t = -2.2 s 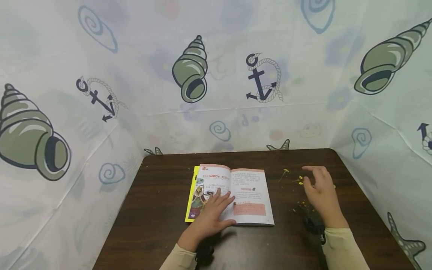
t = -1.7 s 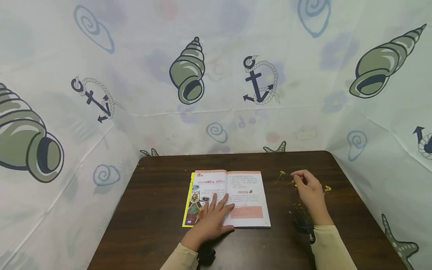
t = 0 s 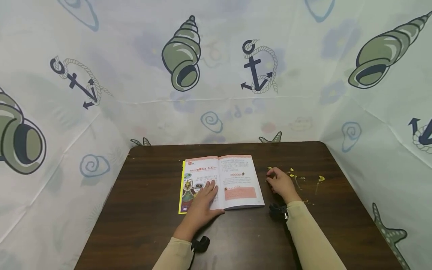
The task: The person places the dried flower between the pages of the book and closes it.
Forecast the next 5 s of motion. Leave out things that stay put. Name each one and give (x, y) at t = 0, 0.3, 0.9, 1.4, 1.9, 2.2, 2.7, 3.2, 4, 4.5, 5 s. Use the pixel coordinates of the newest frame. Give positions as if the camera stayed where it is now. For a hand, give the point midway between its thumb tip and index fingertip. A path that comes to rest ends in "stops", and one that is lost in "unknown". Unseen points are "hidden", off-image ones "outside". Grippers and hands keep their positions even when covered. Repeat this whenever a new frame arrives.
small single-stem yellow dried flower: (270, 170) (269, 170) (260, 174) (259, 174) (248, 167) (224, 173) (221, 177) stops
right hand: (262, 177) (261, 177) (262, 179) (262, 181) (246, 174) (222, 179) (219, 184) (219, 185) (217, 187) (233, 194) (245, 195)

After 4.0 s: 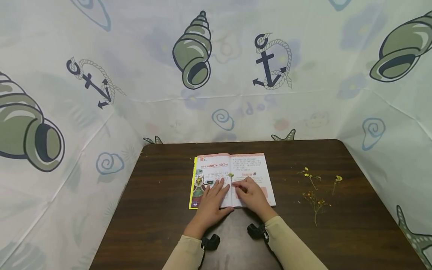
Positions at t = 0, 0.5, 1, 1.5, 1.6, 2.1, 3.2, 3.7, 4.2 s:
right hand: (228, 186) (244, 193) (257, 194) (258, 194) (257, 194) (253, 189) (234, 193) (231, 198) (227, 206)

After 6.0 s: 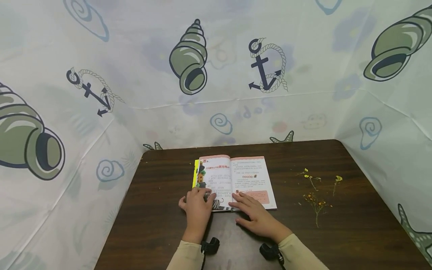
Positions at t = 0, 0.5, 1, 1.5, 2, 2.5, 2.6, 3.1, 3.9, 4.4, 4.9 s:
branching orange dried flower sprig: (316, 204) (316, 204) (316, 204) (316, 204) (316, 204) (316, 204) (316, 204) (314, 203) (306, 204) (299, 206) (299, 211)
left hand: (208, 193) (227, 199) stops
right hand: (227, 211) (227, 211) (227, 211) (230, 212) (239, 216) (273, 216) (280, 216) (309, 213) (308, 211) (306, 214) (309, 214)

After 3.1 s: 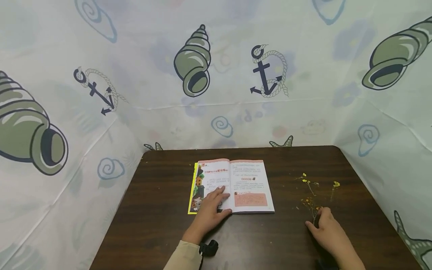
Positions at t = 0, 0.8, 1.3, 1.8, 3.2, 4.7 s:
branching orange dried flower sprig: (311, 207) (303, 207) (296, 209) (296, 214) (308, 192) (244, 178)
right hand: (306, 217) (305, 214) (303, 218) (306, 218) (305, 207) (234, 191)

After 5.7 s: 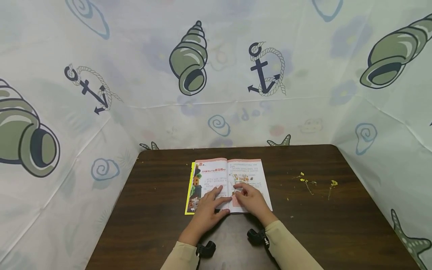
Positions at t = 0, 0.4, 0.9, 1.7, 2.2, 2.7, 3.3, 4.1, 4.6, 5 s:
right hand: (229, 190) (229, 189) (228, 189) (229, 197) (248, 197) (257, 194) (260, 197) (258, 196) (260, 189) (257, 187)

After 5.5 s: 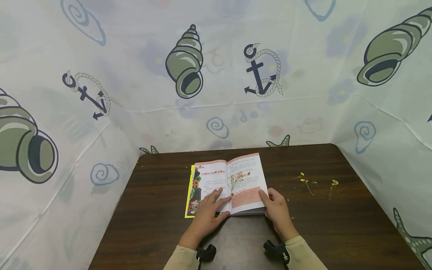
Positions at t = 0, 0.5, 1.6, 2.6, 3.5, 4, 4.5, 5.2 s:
left hand: (225, 205) (225, 205) (219, 202) (206, 190) (195, 191) (220, 198) stops
right hand: (255, 195) (248, 191) (229, 204) (224, 215) (222, 220) (223, 220) (223, 220) (240, 203)

